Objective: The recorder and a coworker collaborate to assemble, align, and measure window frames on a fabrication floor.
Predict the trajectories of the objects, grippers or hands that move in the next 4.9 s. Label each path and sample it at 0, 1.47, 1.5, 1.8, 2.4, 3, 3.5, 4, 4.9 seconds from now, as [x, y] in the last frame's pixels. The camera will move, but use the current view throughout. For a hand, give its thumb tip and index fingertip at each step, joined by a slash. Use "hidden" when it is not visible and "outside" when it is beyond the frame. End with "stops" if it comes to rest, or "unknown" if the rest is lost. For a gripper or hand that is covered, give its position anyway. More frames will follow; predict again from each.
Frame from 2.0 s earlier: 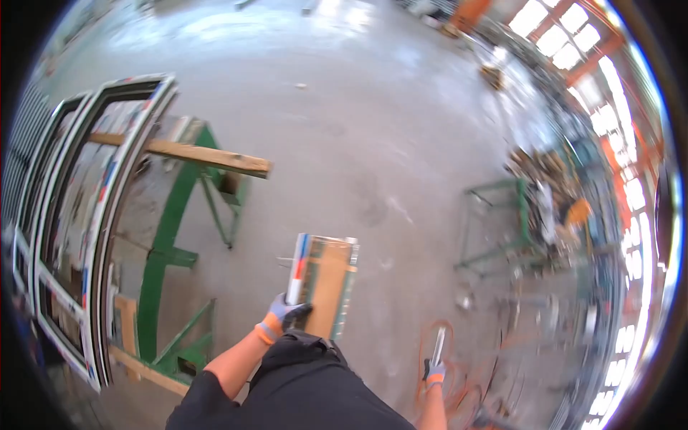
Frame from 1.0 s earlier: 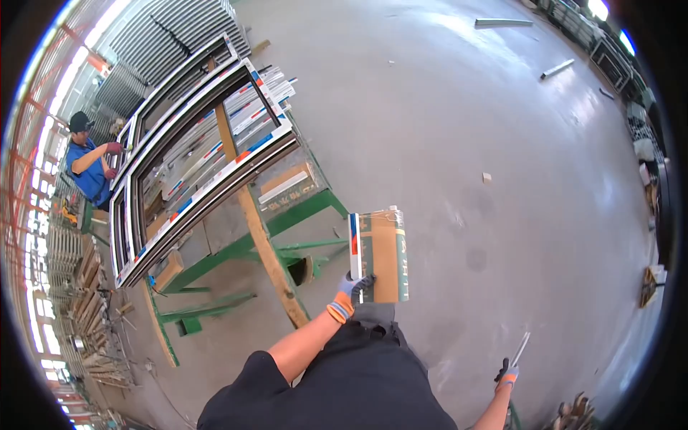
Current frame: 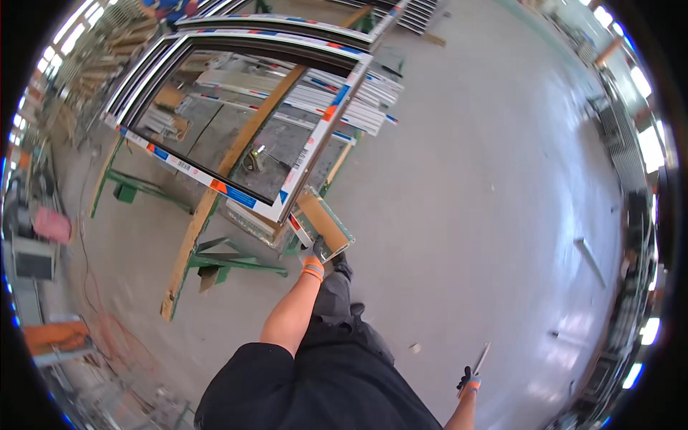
cardboard box with a short profile strip: [320, 224] [259, 217] stops
left hand: [319, 235]/[314, 236] [320, 239]/[314, 239] [325, 252]/[319, 252] [276, 356]/[267, 352] outside unknown
right hand: [464, 366]/[468, 371] [343, 190]/[342, 181] [352, 186]/[352, 178] [419, 186]/[420, 184] [332, 263]/[340, 261] [146, 289]/[146, 284] [147, 264]/[154, 257] [131, 240]/[138, 239] [104, 173]/[107, 171]

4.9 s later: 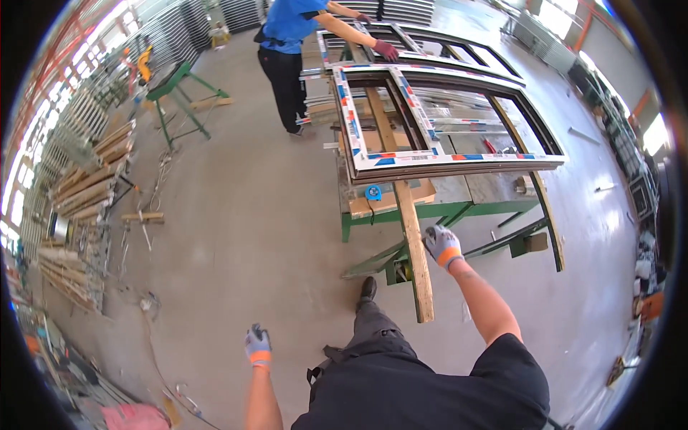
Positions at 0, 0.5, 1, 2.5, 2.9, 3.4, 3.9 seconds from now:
window frame with printed protective film: [451, 120] [440, 124] [441, 134] [438, 133] [438, 125] [431, 125] [431, 125]
left hand: [266, 332]/[260, 327] [384, 180]/[380, 159] [383, 182]/[378, 167] [255, 296]/[246, 298] [235, 322]/[237, 325] [213, 251]/[215, 255] [223, 186]/[223, 188]
right hand: [426, 238]/[430, 231] [404, 175]/[407, 156] [399, 176]/[406, 164] [402, 175]/[407, 162] [401, 177]/[416, 158] [374, 218]/[382, 224] [359, 217]/[369, 222]

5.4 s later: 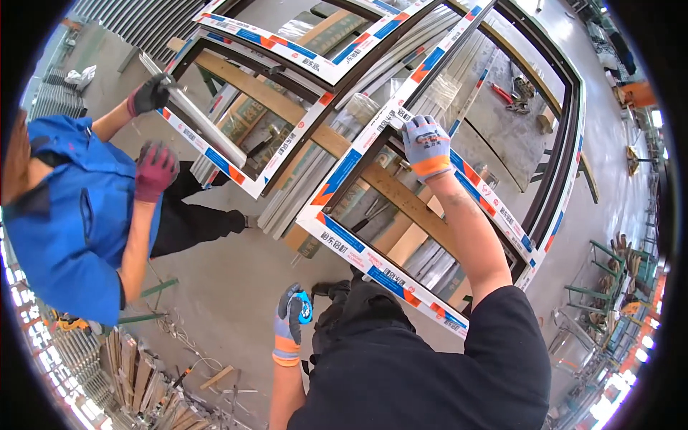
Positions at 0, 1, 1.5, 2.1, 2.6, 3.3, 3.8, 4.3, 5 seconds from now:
blue tape measure: [302, 307] [317, 302] [321, 298] [330, 276] [339, 262] [283, 274] stops
left hand: [298, 299]/[299, 286] [306, 297]/[310, 286] [312, 291]/[311, 280] [325, 272]/[320, 260] [351, 274]/[318, 235] [290, 270]/[288, 259] [289, 274]/[284, 266] [288, 267]/[282, 262] [288, 267]/[282, 259]
right hand: [406, 133]/[411, 128] [412, 143]/[402, 132] [327, 222]/[334, 206] [332, 226]/[330, 217] [347, 263]/[333, 248] [393, 157]/[390, 156] [389, 158]/[382, 165] [382, 145]/[376, 155] [399, 144]/[391, 118]

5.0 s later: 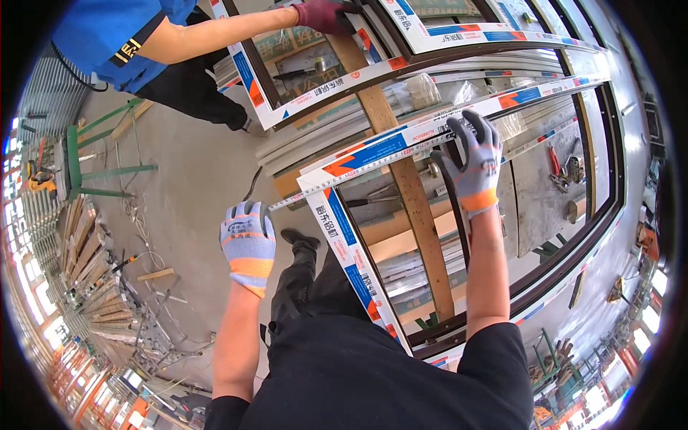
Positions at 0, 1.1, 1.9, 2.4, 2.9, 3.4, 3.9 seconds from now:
blue tape measure: [251, 220] [251, 221] [252, 219] [240, 228] [241, 263] [250, 241] [259, 281]
left hand: [262, 218]/[259, 207] [266, 216]/[258, 203] [265, 217]/[260, 204] [253, 229]/[246, 216] [246, 258]/[247, 251] [259, 232]/[261, 229] [275, 268]/[277, 265]
right hand: [444, 152]/[453, 122] [458, 134]/[447, 106] [459, 134]/[450, 106] [447, 140]/[452, 105] [462, 132]/[463, 104] [294, 254]/[311, 231] [242, 278]/[279, 278]

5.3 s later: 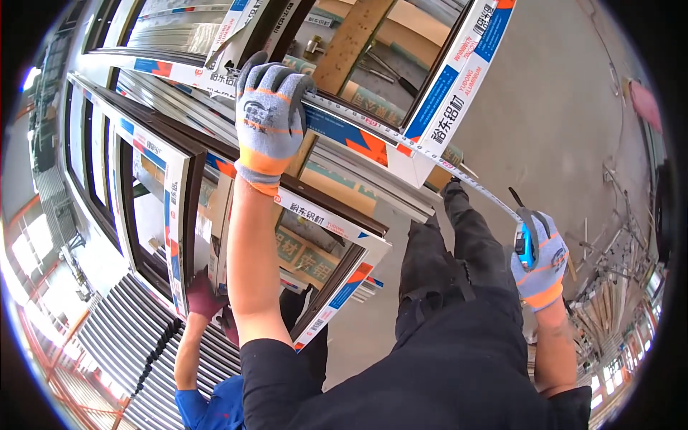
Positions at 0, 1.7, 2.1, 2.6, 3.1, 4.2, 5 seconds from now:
blue tape measure: [527, 243] [547, 235] [552, 240] [541, 244] [536, 252] [529, 243] [526, 246]
left hand: [293, 96]/[311, 83] [393, 168]/[405, 154] [389, 148]/[398, 135] [363, 86]/[375, 59] [302, 115]/[305, 81] unknown
right hand: [517, 253]/[526, 214] [540, 239]/[544, 208] [549, 239]/[551, 214] [535, 245]/[538, 220] [524, 248]/[529, 215] [520, 249]/[528, 209] [516, 252]/[525, 214]

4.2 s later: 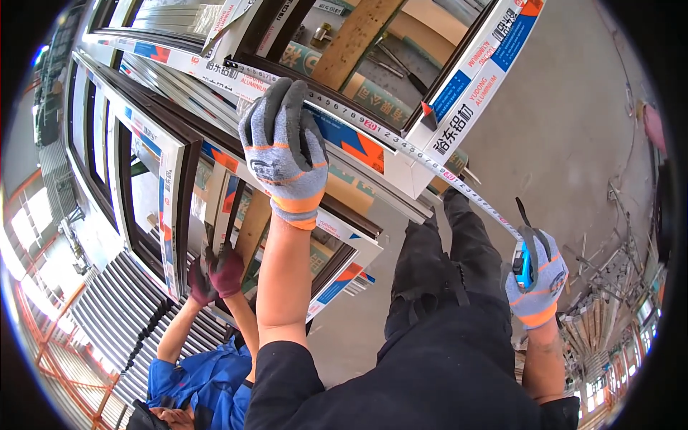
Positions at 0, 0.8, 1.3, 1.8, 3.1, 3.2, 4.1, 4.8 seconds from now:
blue tape measure: [525, 263] [521, 266] [521, 269] [556, 227] outside outside outside [457, 7]
short white profile strip: hidden hidden hidden hidden hidden hidden [353, 181] [313, 92]
right hand: [515, 268]/[528, 229] [509, 269]/[524, 233] [513, 269]/[526, 230] [549, 225]/[551, 197] outside outside outside [457, 23]/outside

